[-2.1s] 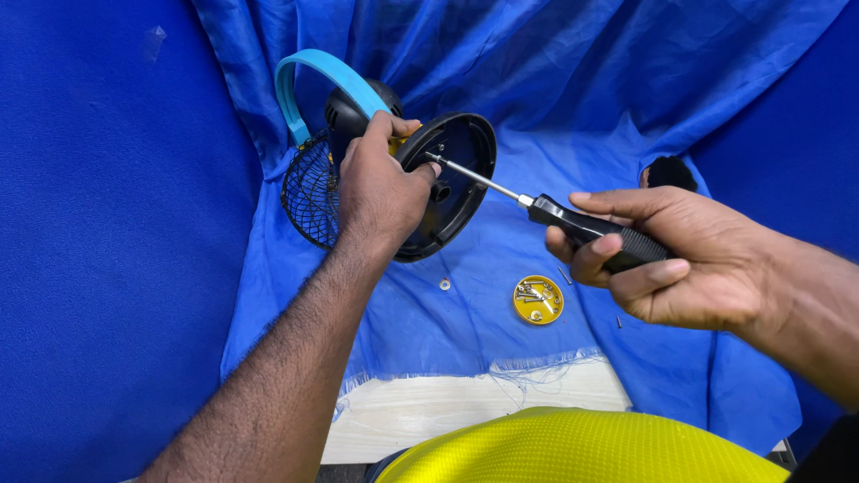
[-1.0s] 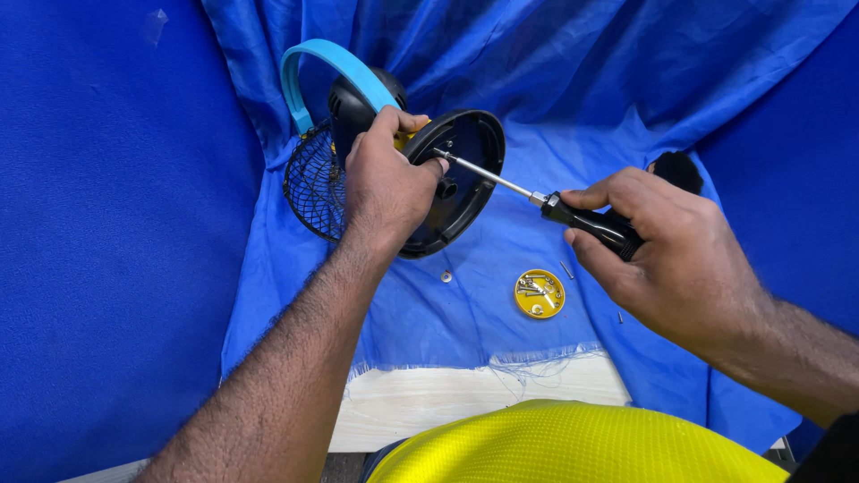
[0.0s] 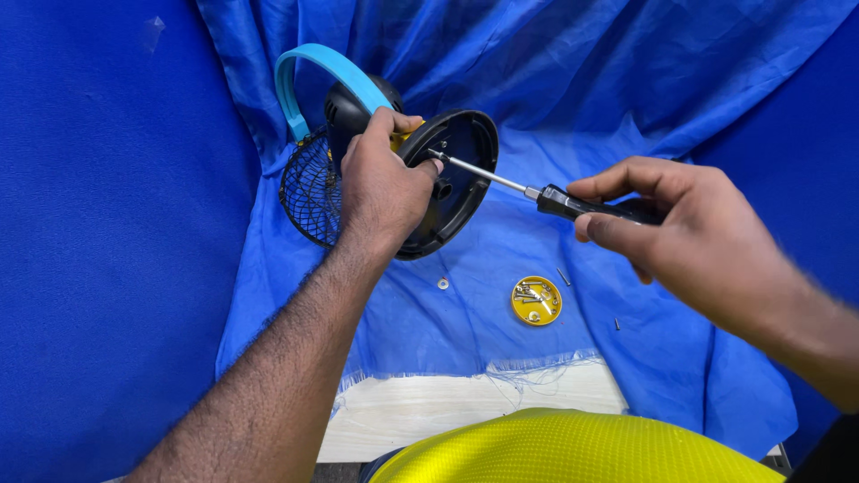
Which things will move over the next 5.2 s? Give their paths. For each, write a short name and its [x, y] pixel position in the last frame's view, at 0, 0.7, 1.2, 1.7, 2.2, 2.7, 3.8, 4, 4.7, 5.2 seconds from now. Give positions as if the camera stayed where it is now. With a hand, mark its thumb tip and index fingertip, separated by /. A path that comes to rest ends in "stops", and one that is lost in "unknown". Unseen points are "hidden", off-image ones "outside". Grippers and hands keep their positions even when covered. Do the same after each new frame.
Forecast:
black-handled screwdriver: [554, 201] [550, 216] [548, 213] [542, 219] [550, 213] [551, 217] [540, 213] [541, 206] [539, 209] [550, 220]
left hand: [439, 163]/[417, 124] [438, 173]/[417, 134] [435, 172]/[414, 135] [433, 176]/[414, 142] [437, 174]/[418, 140] [439, 176]/[418, 139] [433, 172]/[415, 138] [431, 167]/[413, 133] [434, 169]/[413, 134] [438, 183]/[420, 146]
right hand: [598, 229]/[590, 203] [583, 232]/[584, 217] [582, 210]/[567, 216] [571, 215]/[559, 232] [565, 246]/[563, 222] [579, 231]/[583, 230] [575, 213]/[560, 229] [572, 202]/[558, 230] [575, 214]/[565, 215] [572, 204]/[559, 227]

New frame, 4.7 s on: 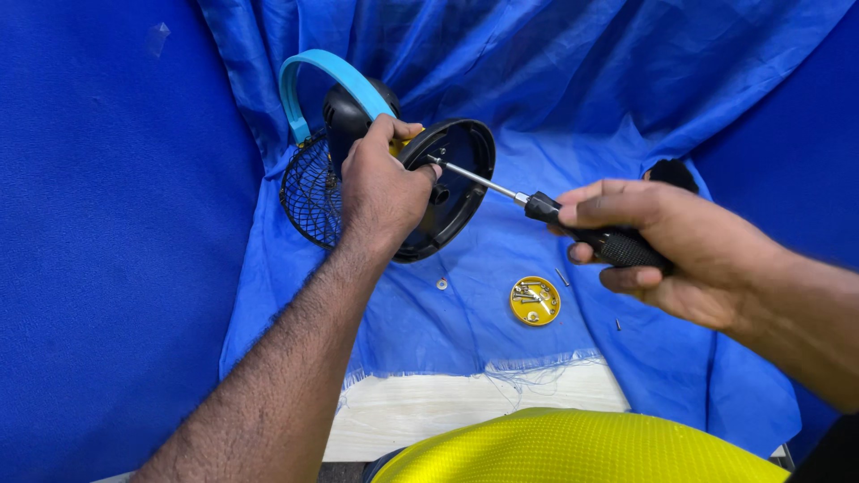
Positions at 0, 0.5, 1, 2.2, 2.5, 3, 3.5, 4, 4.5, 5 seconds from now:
right hand: [578, 213]/[568, 214] [575, 202]/[562, 225] [571, 233]/[570, 212] [564, 235]/[566, 211] [568, 193]/[548, 202] [563, 227]/[560, 199] [581, 223]/[583, 215] [577, 206]/[557, 232] [570, 201]/[563, 218] [554, 230]/[558, 210]

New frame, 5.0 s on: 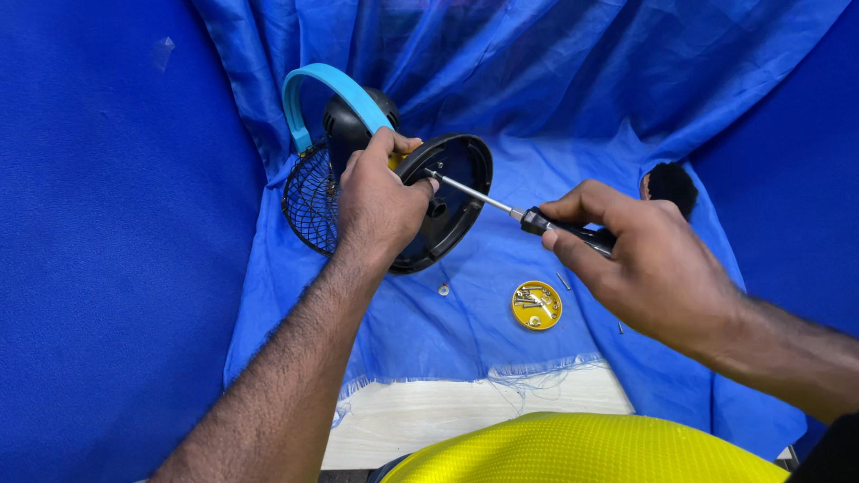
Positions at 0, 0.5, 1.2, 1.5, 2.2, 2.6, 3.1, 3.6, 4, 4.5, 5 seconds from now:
right hand: [550, 239]/[554, 219] [559, 250]/[566, 217] [555, 252]/[542, 224] [554, 228]/[538, 221] [562, 231]/[568, 230] [554, 241]/[567, 239] [566, 211]/[557, 237] [531, 227]/[531, 206] [559, 225]/[551, 242] [557, 232]/[548, 229] [566, 244]/[570, 230]

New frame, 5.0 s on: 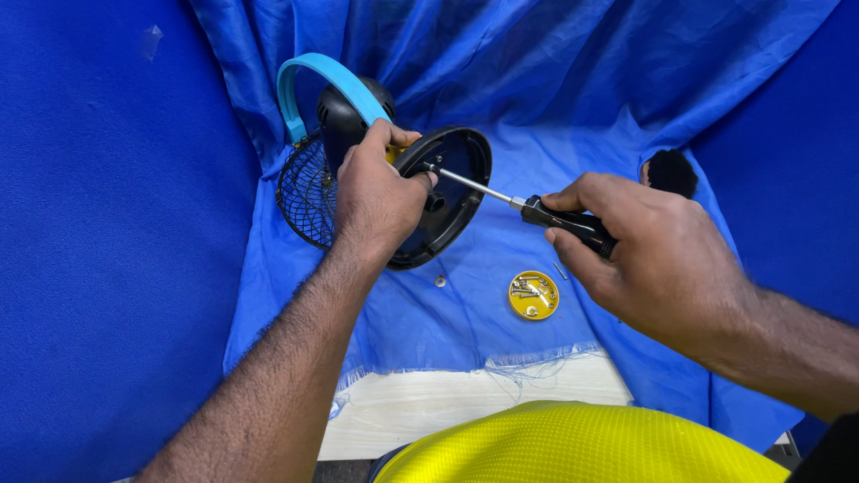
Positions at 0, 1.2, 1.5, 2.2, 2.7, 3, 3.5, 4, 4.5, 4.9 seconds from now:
right hand: [566, 236]/[570, 222] [557, 208]/[551, 235] [551, 221]/[568, 205] [562, 220]/[573, 206] [565, 223]/[574, 210] [557, 224]/[562, 218] [557, 237]/[559, 211] [565, 221]/[559, 221] [546, 203]/[532, 206] [551, 238]/[543, 212]

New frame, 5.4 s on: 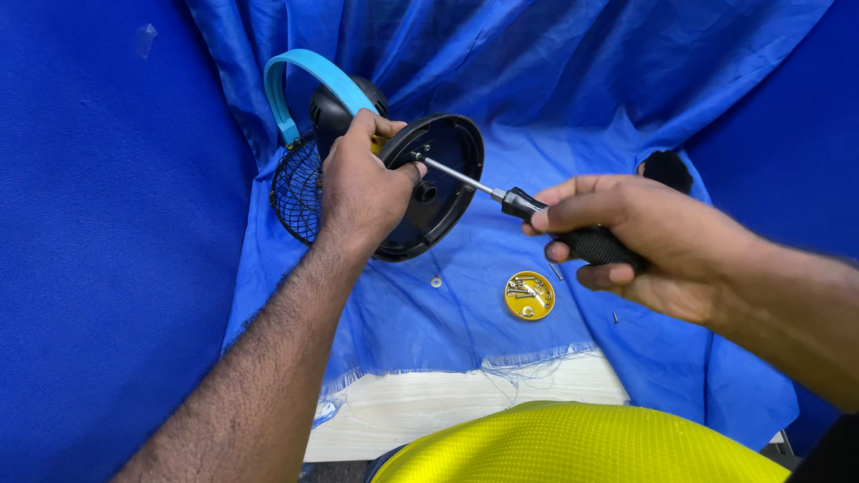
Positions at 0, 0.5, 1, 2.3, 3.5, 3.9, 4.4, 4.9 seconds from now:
right hand: [551, 215]/[543, 212] [552, 193]/[542, 220] [548, 214]/[543, 187] [546, 231]/[546, 201] [554, 216]/[548, 199] [545, 201]/[529, 204] [543, 221]/[546, 197] [552, 216]/[547, 189]

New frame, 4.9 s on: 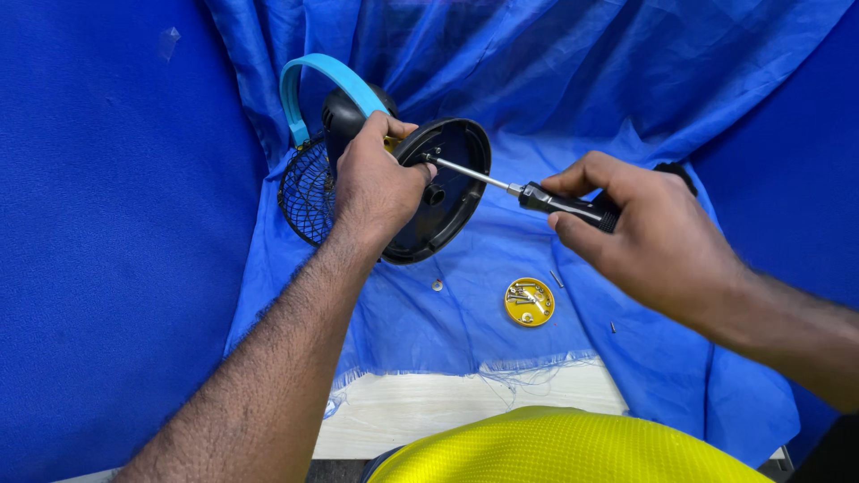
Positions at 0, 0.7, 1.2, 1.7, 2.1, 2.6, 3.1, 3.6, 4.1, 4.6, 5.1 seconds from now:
right hand: [561, 222]/[557, 195] [552, 222]/[550, 214] [549, 205]/[537, 214] [542, 224]/[551, 205] [541, 230]/[544, 201] [554, 222]/[560, 194] [548, 220]/[555, 190] [546, 221]/[547, 215] [564, 221]/[555, 187] [554, 198]/[539, 202] [545, 203]/[542, 205]

